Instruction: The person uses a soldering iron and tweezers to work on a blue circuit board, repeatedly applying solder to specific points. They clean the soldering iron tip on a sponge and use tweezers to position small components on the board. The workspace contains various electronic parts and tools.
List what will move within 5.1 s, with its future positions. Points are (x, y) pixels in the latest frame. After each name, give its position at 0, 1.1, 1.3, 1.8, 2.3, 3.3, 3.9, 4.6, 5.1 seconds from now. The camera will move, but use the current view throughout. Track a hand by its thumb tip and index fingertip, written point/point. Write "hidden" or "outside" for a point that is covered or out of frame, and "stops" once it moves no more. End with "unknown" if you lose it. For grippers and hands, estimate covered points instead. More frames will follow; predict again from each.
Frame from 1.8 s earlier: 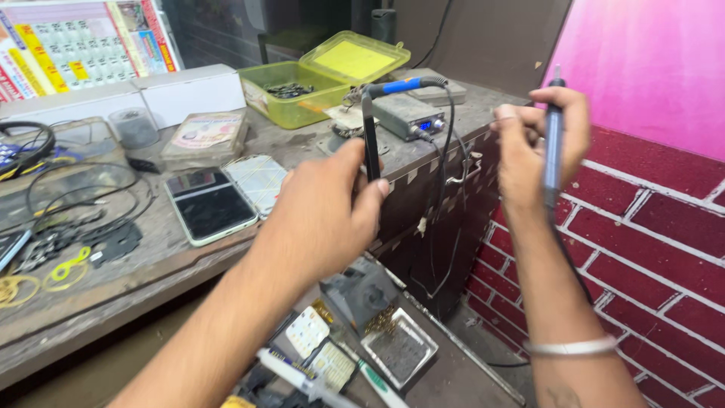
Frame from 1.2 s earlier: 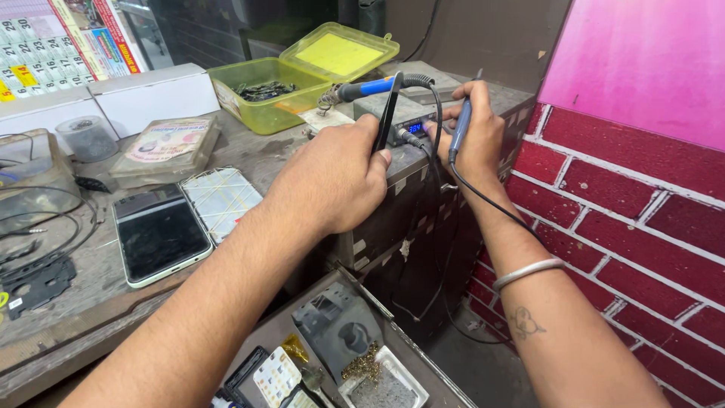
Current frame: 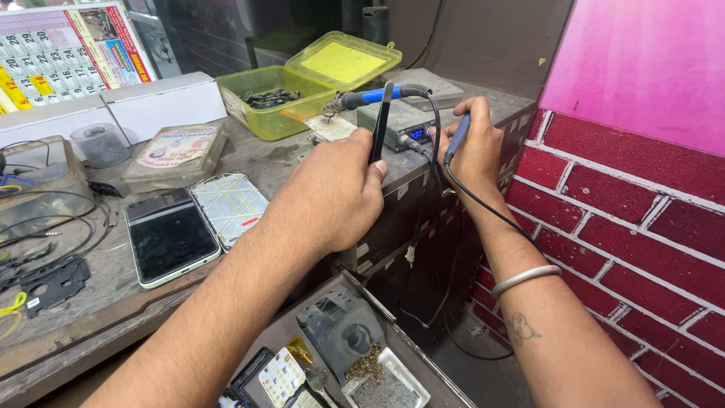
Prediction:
blue-grey soldering iron: (459, 134) (455, 134) (454, 134) (494, 141) (598, 358) outside outside outside outside
black straight tweezers: (379, 131) (379, 133) (378, 134) (370, 135) (322, 262) (335, 319) (345, 320) (344, 318) (293, 328)
left hand: (382, 163)/(362, 166) (380, 166)/(365, 166) (381, 167)/(364, 168) (372, 170)/(355, 169) (326, 286)/(312, 277) (310, 367)/(313, 343) (312, 384)/(316, 346) (318, 380)/(320, 348) (270, 375)/(284, 358)
right hand: (434, 127)/(459, 112) (433, 125)/(457, 114) (434, 123)/(456, 113) (489, 106)/(491, 96) (559, 321)/(525, 303) (373, 404)/(369, 370) (379, 402)/(378, 374) (385, 397)/(385, 368) outside/(472, 397)

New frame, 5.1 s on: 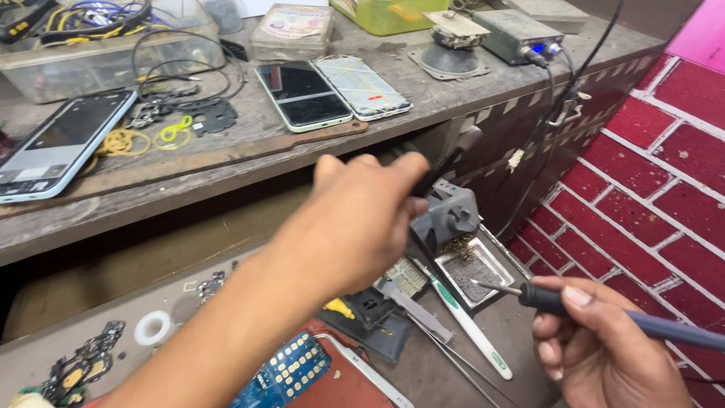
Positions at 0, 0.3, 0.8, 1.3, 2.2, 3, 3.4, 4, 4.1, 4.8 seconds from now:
blue-grey soldering iron: (617, 318) (547, 333) (393, 350) (376, 361) (386, 348) (386, 343) (389, 343) (392, 344) stops
black straight tweezers: (433, 172) (256, 208) (106, 358) outside (132, 402) outside outside (112, 394) (92, 389) (141, 376)
white solder wire spool: (155, 330) (155, 330) (155, 330) (155, 330) (182, 353) (184, 371) (181, 371) (132, 348) (111, 344) (138, 347)
left hand: (406, 207)/(416, 199) (257, 257)/(262, 237) (114, 398)/(129, 364) (0, 402)/(15, 377) (151, 399)/(161, 348) outside/(158, 352) outside/(163, 348) (121, 395)/(113, 333) (105, 385)/(99, 324) (127, 393)/(137, 331)
right hand: (581, 299)/(540, 286) (515, 319)/(482, 307) (348, 356)/(347, 325) (334, 368)/(331, 339) (353, 350)/(327, 334) (353, 342)/(326, 343) (354, 344)/(327, 339) (358, 340)/(331, 335) (358, 340)/(331, 335) (354, 345)/(327, 334)

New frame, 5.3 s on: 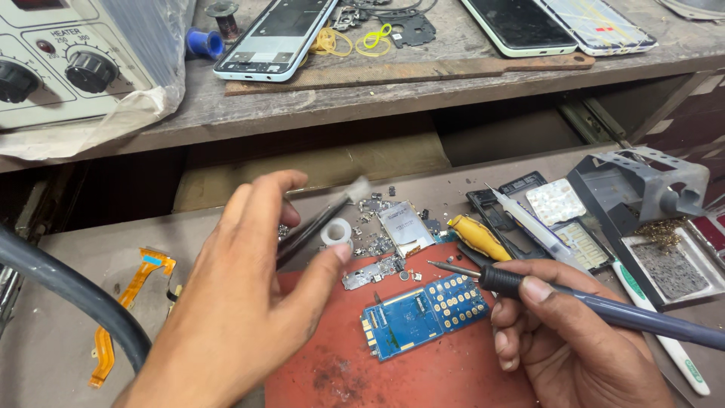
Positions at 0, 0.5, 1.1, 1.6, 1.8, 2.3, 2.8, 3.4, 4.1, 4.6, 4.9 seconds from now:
blue-grey soldering iron: (589, 305) (599, 325) (573, 358) (513, 379) (513, 379) (511, 380) (488, 404) (488, 403) (484, 404) (477, 404) (476, 405)
black straight tweezers: (309, 229) (349, 259) (354, 312) (306, 371) (307, 374) (307, 375) (303, 377) (308, 383) stops
left hand: (329, 251)/(299, 190) (340, 293)/(362, 272) (374, 327)/(381, 290) (322, 368)/(335, 343) (323, 376)/(335, 354) (330, 370)/(337, 351) (325, 376)/(332, 355) (327, 386)/(334, 360) stops
right hand: (542, 288)/(503, 273) (548, 309)/(514, 279) (503, 339)/(494, 306) (454, 362)/(457, 326) (453, 365)/(459, 330) (452, 364)/(458, 329) (441, 383)/(441, 350) (442, 383)/(443, 352) (441, 383)/(439, 353) (435, 377)/(435, 352) (435, 377)/(434, 350)

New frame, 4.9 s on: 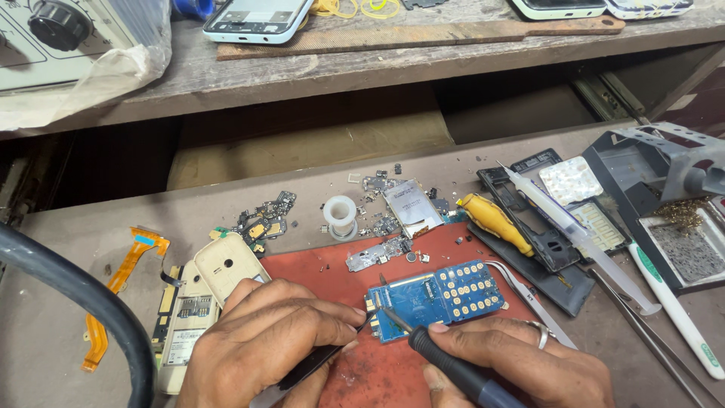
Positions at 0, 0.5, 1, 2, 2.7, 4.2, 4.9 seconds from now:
left hand: (334, 368)/(338, 342) (331, 363)/(338, 341) (327, 363)/(336, 339) (327, 358)/(334, 338) stops
right hand: (442, 360)/(441, 332) (439, 361)/(439, 340) (439, 361)/(443, 339) (428, 359)/(436, 330) stops

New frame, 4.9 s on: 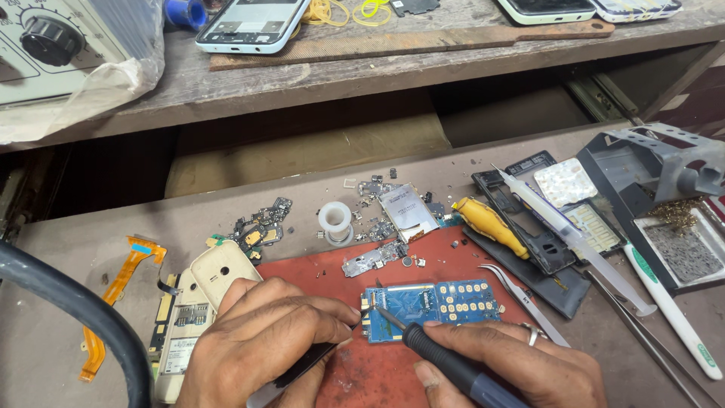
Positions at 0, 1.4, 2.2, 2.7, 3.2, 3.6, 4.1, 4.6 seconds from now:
black straight tweezers: (309, 362) (308, 365) (309, 373) (312, 376) (312, 376) (311, 376) (312, 376) (308, 371)
right hand: (426, 364)/(436, 328) (436, 380)/(444, 345) (434, 379)/(438, 342) (436, 370)/(444, 341) (434, 371)/(440, 343) stops

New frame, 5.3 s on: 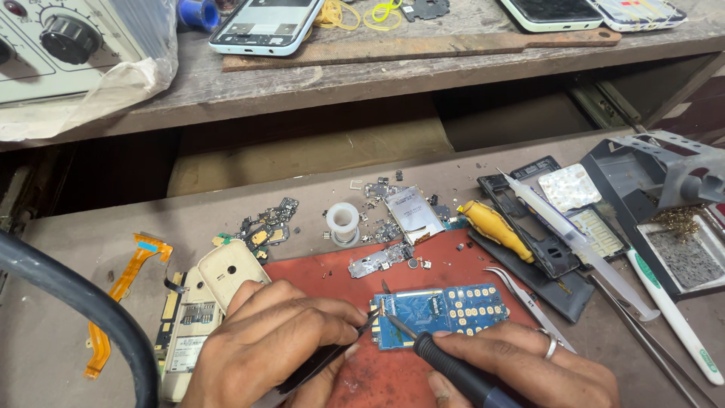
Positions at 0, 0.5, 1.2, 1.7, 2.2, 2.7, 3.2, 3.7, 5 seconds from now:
blue-grey soldering iron: (488, 394) (487, 394) (488, 396) (487, 393) (513, 389) (709, 370) outside outside (563, 363)
black straight tweezers: (313, 366) (315, 368) (317, 376) (320, 371) (338, 337) (519, 247) (558, 257) (506, 249) (506, 249)
blue circuit board: (438, 316) (438, 316) (437, 316) (440, 316) (443, 317) (472, 315) stops
silver curved tweezers: (529, 306) (529, 306) (529, 306) (529, 306) (529, 306) (529, 306) (529, 306) (554, 322) (325, 242)
left hand: (328, 365)/(338, 343) (329, 363)/(342, 348) (334, 364)/(339, 357) (329, 366)/(341, 352) (371, 342)/(358, 318) (448, 259)/(472, 235) (482, 254)/(495, 250) (570, 328)/(570, 318) (344, 278)/(346, 251)
right hand: (439, 373)/(447, 342) (438, 375)/(446, 342) (438, 381)/(445, 347) (436, 370)/(447, 342) (460, 359)/(472, 326) (632, 320)/(645, 286) (671, 324)/(686, 288) (684, 327)/(700, 287) (496, 335)/(501, 294)

